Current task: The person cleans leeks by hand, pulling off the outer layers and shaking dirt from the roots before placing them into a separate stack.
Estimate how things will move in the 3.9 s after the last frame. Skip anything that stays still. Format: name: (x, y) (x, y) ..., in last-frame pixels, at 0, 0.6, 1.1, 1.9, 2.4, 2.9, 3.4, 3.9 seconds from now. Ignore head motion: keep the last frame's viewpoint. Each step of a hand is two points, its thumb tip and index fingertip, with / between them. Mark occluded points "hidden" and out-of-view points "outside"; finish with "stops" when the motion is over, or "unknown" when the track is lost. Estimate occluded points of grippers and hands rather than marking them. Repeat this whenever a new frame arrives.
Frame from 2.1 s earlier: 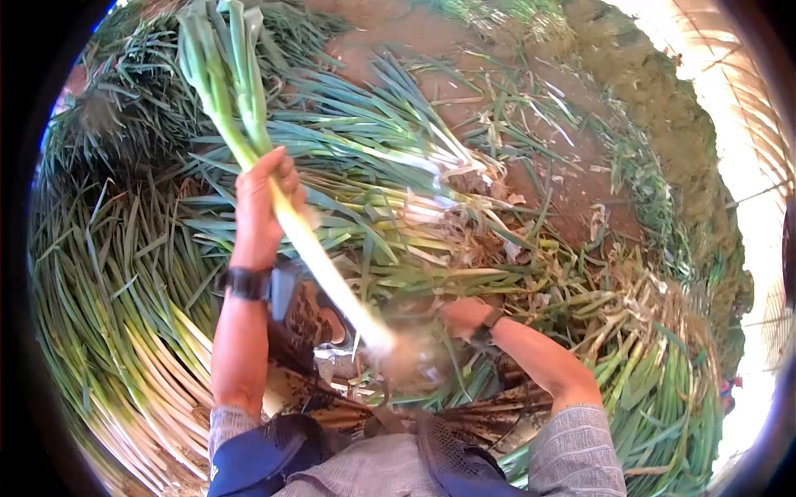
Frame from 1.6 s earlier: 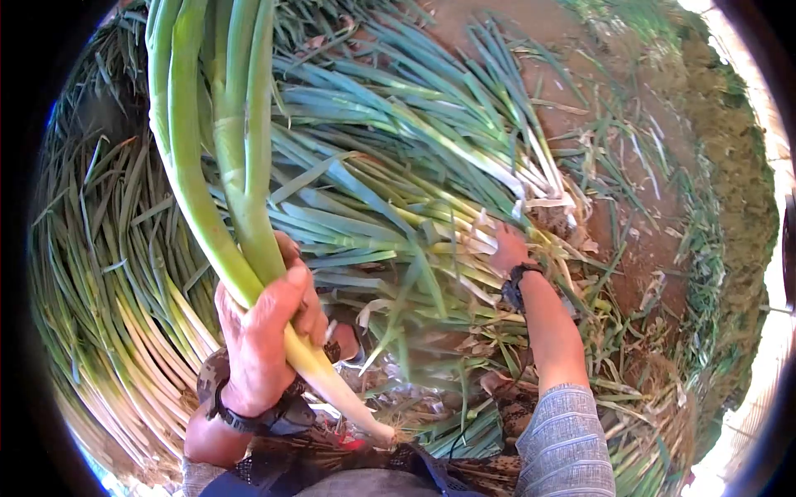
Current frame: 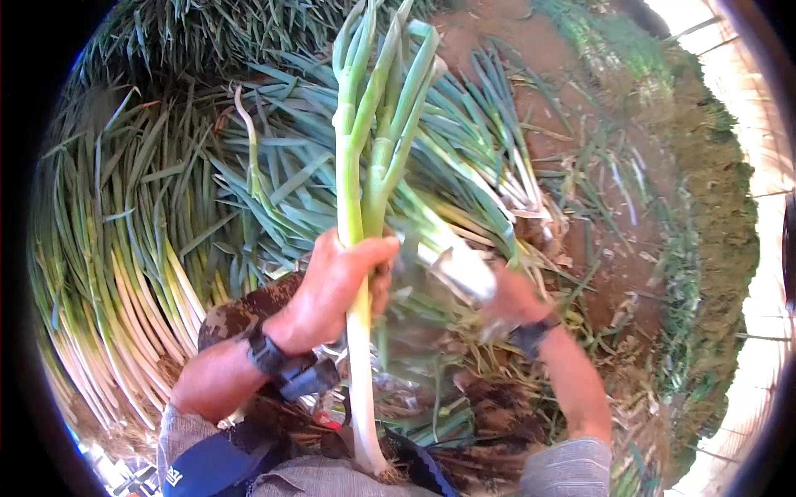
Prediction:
pair of leeks: (358, 230) (375, 262) hidden (80, 280) hidden hidden hidden hidden
bunch of leeks: (429, 230) (448, 367) (422, 361) (435, 440) hidden outside outside outside
left hand: (393, 242)/(388, 247) (402, 257)/(395, 266) unknown
right hand: (489, 301)/(494, 268) (522, 377)/(541, 359) (499, 346)/(507, 340) (480, 346)/(474, 345) (463, 439)/(466, 422) (431, 405)/(432, 393) (418, 408)/(424, 393) (477, 417)/(481, 396)

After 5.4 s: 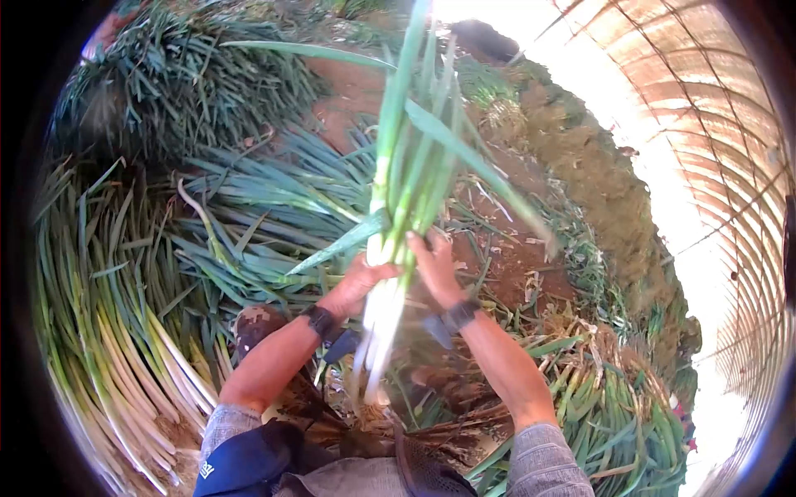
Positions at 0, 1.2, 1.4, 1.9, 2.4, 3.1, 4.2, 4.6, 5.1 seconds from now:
bunch of leeks: (398, 230) (359, 261) (344, 241) (309, 231) (322, 289) (318, 302) (317, 297) (308, 285) (304, 305)
left hand: (401, 268)/(403, 257) (366, 250)/(367, 253) (349, 225)/(352, 228) (317, 212)/(311, 222) (337, 284)/(333, 288) (326, 295)/(331, 298) (328, 310)/(331, 308) (333, 310)/(333, 316) (324, 331)/(333, 334)
right hand: (414, 229)/(407, 231) (437, 301)/(421, 300) (411, 343)/(396, 336) (569, 317)/(586, 300) (360, 340)/(364, 339) (355, 376)/(363, 370) (356, 329)/(359, 329) (341, 308)/(346, 310) (331, 309)/(335, 310)

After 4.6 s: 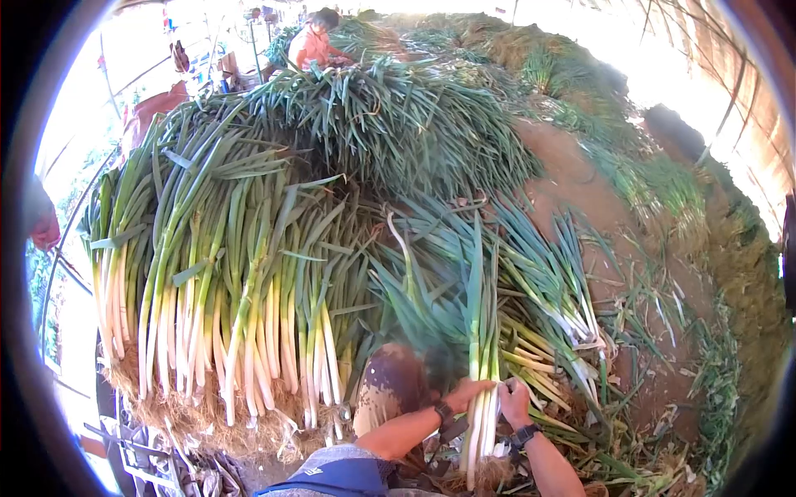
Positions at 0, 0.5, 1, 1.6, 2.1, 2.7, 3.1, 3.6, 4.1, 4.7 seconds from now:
bunch of leeks: (483, 350) (472, 366) (471, 354) (469, 356) (470, 360) (478, 358) (480, 364) (487, 373) (488, 380) (505, 354)
left hand: (494, 380)/(491, 385) (480, 393)/(484, 399) (477, 384)/(484, 390) (475, 378)/(482, 385) (480, 383)/(484, 386) (474, 381)/(483, 390) (476, 388)/(485, 396) (488, 401)/(491, 396) (496, 382)/(504, 385) (513, 351)/(518, 354)
right hand: (501, 380)/(504, 384) (493, 378)/(495, 380) (503, 353)/(506, 350) (524, 324)/(526, 326) (483, 349)/(490, 352) (599, 347)/(611, 343) (501, 335)/(509, 336) (528, 365)/(524, 361) (499, 406)/(501, 394) (523, 447)/(515, 438)

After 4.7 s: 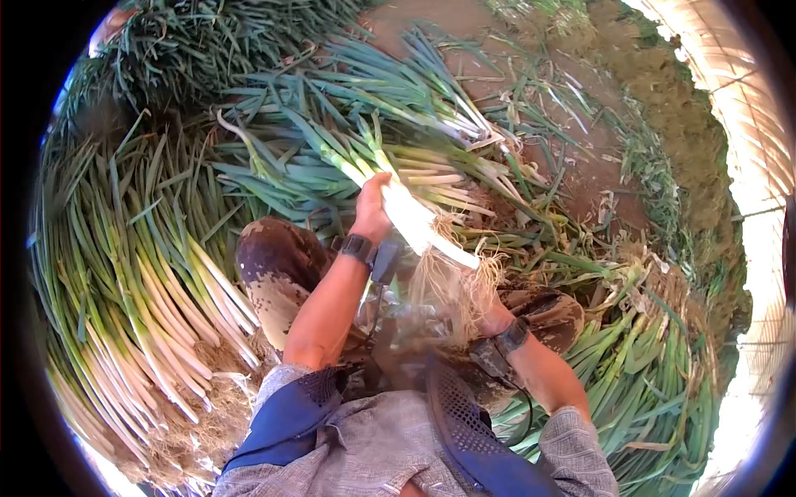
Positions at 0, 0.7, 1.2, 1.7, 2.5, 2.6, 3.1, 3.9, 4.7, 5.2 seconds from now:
bunch of leeks: (378, 179) (369, 181) (353, 211) hidden (82, 375) (70, 341) hidden hidden hidden hidden
small bunch of leeks: hidden hidden hidden hidden hidden hidden hidden (381, 211) (388, 234) (386, 218)
left hand: (385, 171)/(394, 173) (387, 177)/(387, 182) (346, 267)/(338, 234) unknown
right hand: (447, 278)/(435, 270) (445, 336)/(433, 317) (386, 189)/(349, 182) (96, 275)/(73, 191) (402, 208)/(399, 182) (443, 197)/(443, 189) (461, 192)/(457, 181) (449, 212)/(446, 204) (448, 230)/(449, 224) (454, 215)/(452, 208)

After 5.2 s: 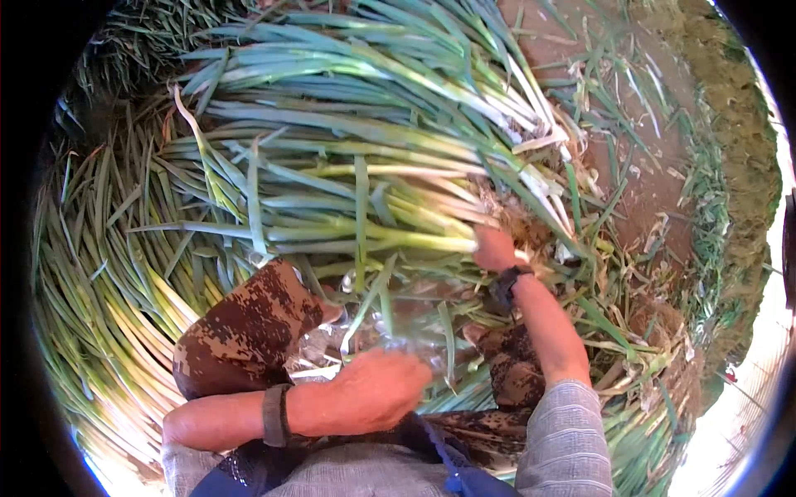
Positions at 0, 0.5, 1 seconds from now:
small bunch of leeks: (386, 237) (425, 227) (484, 349)
left hand: (418, 393)/(414, 379) (414, 395)/(413, 384) (497, 430)/(504, 385)
right hand: (477, 246)/(477, 233) (594, 262)/(586, 242) (718, 437)/(726, 417)

